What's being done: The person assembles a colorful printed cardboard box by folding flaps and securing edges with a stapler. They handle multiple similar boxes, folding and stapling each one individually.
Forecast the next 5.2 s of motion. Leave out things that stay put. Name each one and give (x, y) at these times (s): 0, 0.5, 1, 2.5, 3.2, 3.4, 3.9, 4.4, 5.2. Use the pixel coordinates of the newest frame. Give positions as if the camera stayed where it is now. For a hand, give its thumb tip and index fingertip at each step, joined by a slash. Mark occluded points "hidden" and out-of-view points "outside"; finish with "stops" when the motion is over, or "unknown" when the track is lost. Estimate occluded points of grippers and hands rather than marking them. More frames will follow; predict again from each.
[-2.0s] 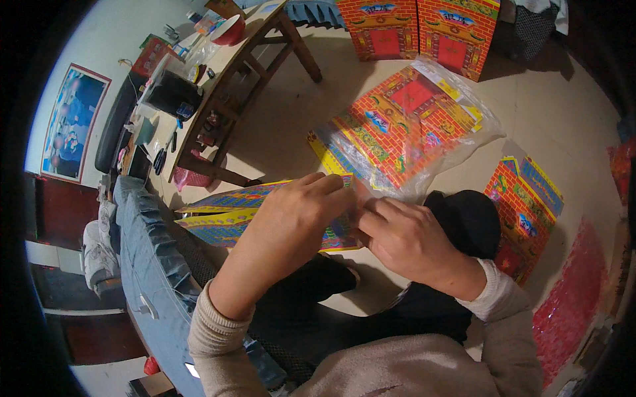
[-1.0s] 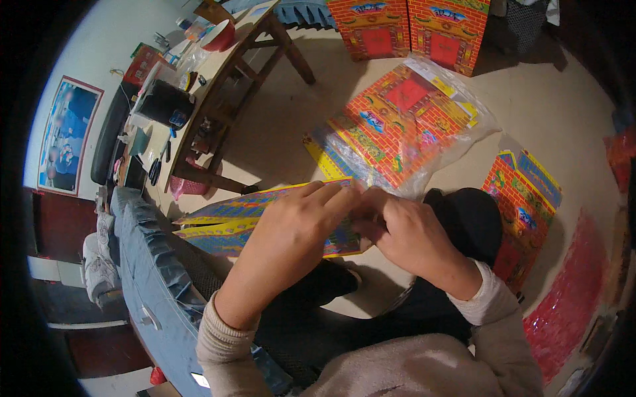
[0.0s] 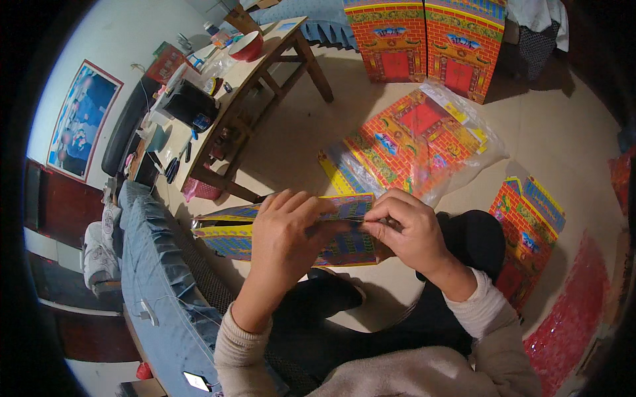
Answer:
colorful house-shaped cardboard box: (318, 236) (320, 240) (311, 238) (329, 227) (336, 226) (343, 223) (352, 225) (339, 231) (274, 247)
black stapler: hidden hidden (515, 325) (515, 325) (515, 326) (514, 327) (520, 311) (453, 196) (402, 202)
left hand: (333, 226)/(330, 207) (336, 224)/(327, 219) (313, 231)/(309, 219) (277, 194)/(274, 188) (287, 190)/(287, 186) (286, 194)/(290, 189) (322, 201)/(317, 194) (342, 205)/(340, 199) (349, 205)/(349, 201)
right hand: (363, 227)/(371, 218) (362, 228)/(370, 217) (338, 230)/(342, 224) (497, 332)/(499, 333) (505, 327)/(505, 337) (500, 327)/(504, 336) (518, 306)/(526, 305) (462, 216)/(479, 172) (426, 221)/(433, 172)

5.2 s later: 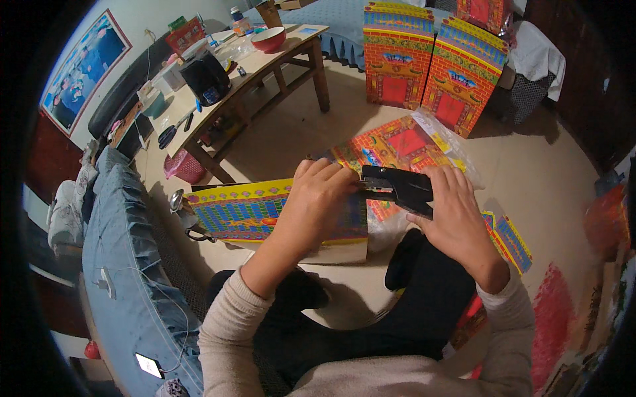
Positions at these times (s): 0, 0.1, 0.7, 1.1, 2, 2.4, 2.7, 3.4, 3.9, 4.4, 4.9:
colorful house-shaped cardboard box: (270, 216) (270, 217) (273, 218) (273, 217) (270, 217) (273, 215) (270, 215) (267, 216) (290, 221) (278, 197) (241, 201)
black stapler: (399, 189) (399, 189) (397, 189) (401, 190) (398, 192) (397, 195) (397, 198) (426, 188) (428, 179) (460, 168) (434, 221)
left hand: (349, 189)/(351, 183) (351, 190)/(354, 186) (353, 195)/(356, 191) (355, 196)/(359, 192) (351, 197)/(357, 192) (349, 199)/(357, 191) (347, 203)/(356, 197) (353, 204)/(350, 193) (251, 201)/(239, 178) (209, 172)/(207, 172) (206, 142)/(205, 116)
right hand: (413, 215)/(425, 171) (413, 215)/(424, 171) (429, 202)/(416, 168) (434, 197)/(417, 167) (421, 207)/(416, 179) (424, 203)/(417, 182) (424, 202)/(415, 180) (418, 213)/(434, 181) (410, 212)/(412, 192) (448, 194)/(464, 170) (427, 246)/(433, 234)

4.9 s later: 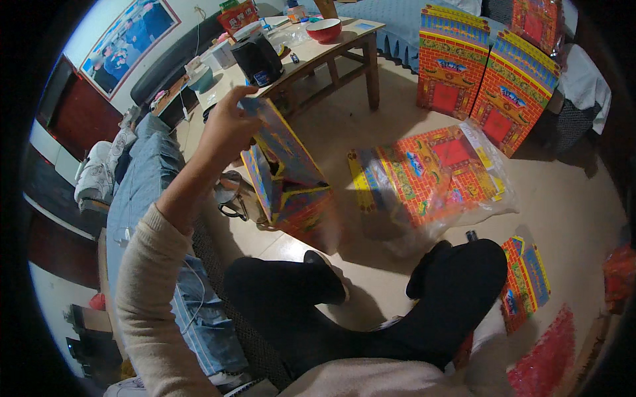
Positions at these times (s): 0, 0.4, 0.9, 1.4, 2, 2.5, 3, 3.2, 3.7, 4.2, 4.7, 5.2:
colorful house-shaped cardboard box: (288, 184) (325, 208) (326, 211) (322, 213) (316, 210) (309, 196) (315, 192) (316, 195) (313, 189) (318, 186) stops
left hand: (260, 122)/(262, 96) (280, 144)/(288, 139) (287, 155)/(298, 154) (287, 144)/(294, 146) (309, 207)/(307, 190) (314, 248)/(335, 256) (321, 250)/(334, 250) (322, 251)/(335, 245) (327, 252)/(339, 241) (331, 251)/(341, 240) (329, 248)/(334, 240) (328, 247)/(337, 240)
right hand: (460, 260)/(468, 249) (355, 299)/(356, 279) (366, 289)/(364, 276) (429, 217)/(428, 196) (366, 234)/(358, 220) (353, 249)/(357, 222) (354, 251)/(359, 219) (363, 243)/(365, 225) (347, 248)/(352, 232) (344, 252)/(350, 238) (352, 245)/(360, 231) (354, 243)/(362, 217)

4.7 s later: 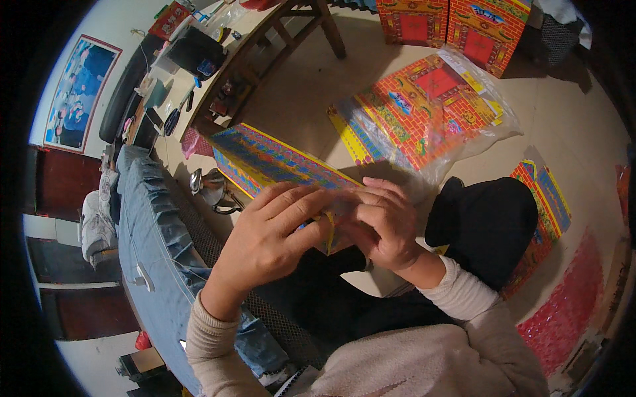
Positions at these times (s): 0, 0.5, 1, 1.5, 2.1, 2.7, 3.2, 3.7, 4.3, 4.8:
colorful house-shaped cardboard box: (283, 171) (281, 168) (293, 164) (293, 160) (295, 161) (306, 162) (309, 162) (311, 161) (319, 170) (323, 171)
left hand: (315, 236)/(317, 227) (314, 236)/(320, 226) (319, 231)/(319, 222) (328, 224)/(325, 196) (316, 210)/(322, 194) (315, 204)/(323, 189) (318, 205)/(326, 186) (321, 209)/(332, 189) stops
right hand: (341, 224)/(345, 206) (342, 221)/(342, 190) (347, 211)/(348, 198) (345, 212)/(354, 203) (346, 213)/(348, 205) (357, 215)/(349, 203) (355, 211)/(356, 198) (351, 209)/(360, 198) (346, 234)/(363, 206) (344, 237)/(362, 195)

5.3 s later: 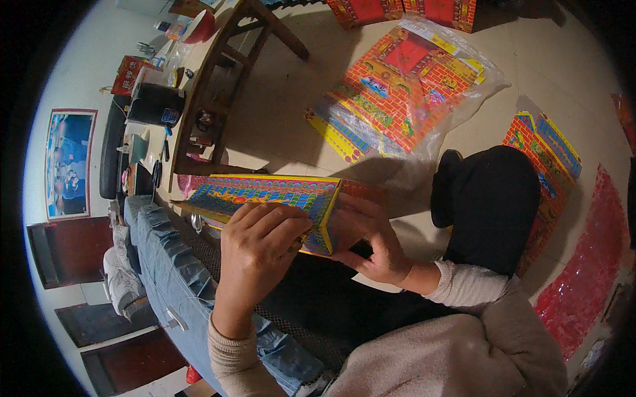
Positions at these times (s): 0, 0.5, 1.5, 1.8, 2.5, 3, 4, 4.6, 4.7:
colorful house-shaped cardboard box: (293, 198) (290, 198) (289, 201) (289, 202) (323, 214) (312, 215) (316, 212) stops
left hand: (297, 239)/(303, 224) (299, 237)/(304, 222) (307, 251)/(320, 228) (306, 251)/(320, 229) (287, 258)/(291, 234) (260, 255)/(270, 239) (264, 254)/(273, 237) stops
right hand: (334, 255)/(337, 212) (336, 252)/(335, 212) (335, 256)/(334, 215) (336, 254)/(336, 213) (513, 191)/(518, 172) (481, 191)/(481, 181) (485, 196)/(483, 198) (482, 194)/(486, 195) (479, 197)/(485, 197)

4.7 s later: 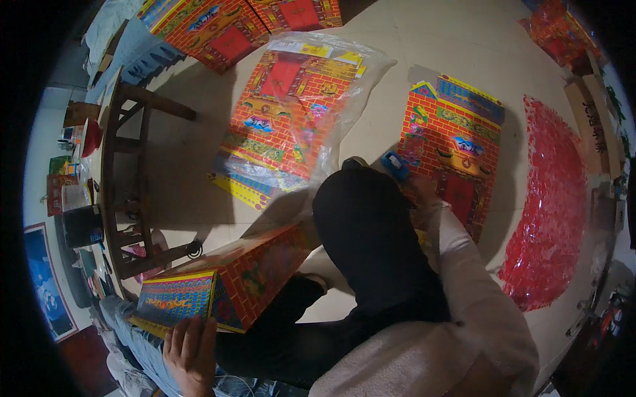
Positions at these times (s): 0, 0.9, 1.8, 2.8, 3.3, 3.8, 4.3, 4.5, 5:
colorful house-shaped cardboard box: (224, 288) (209, 298) (181, 305) (177, 304) stops
strip of clear tape: hidden hidden (236, 278) (230, 290) (231, 290) (236, 292) (231, 292) (227, 288) (220, 281)
left hand: (202, 338)/(200, 324) (215, 336)/(214, 319) (218, 334)/(215, 317) (222, 333)/(221, 317) (222, 333)/(221, 317) (222, 333)/(222, 316) (226, 334)/(223, 317) stops
right hand: (403, 185)/(409, 182) (423, 165)/(424, 168) (233, 264)/(240, 263) (224, 266)/(239, 265) (226, 264)/(238, 263) (232, 260)/(239, 264) (220, 265)/(232, 267) (215, 261)/(227, 261) (203, 248)/(208, 248)

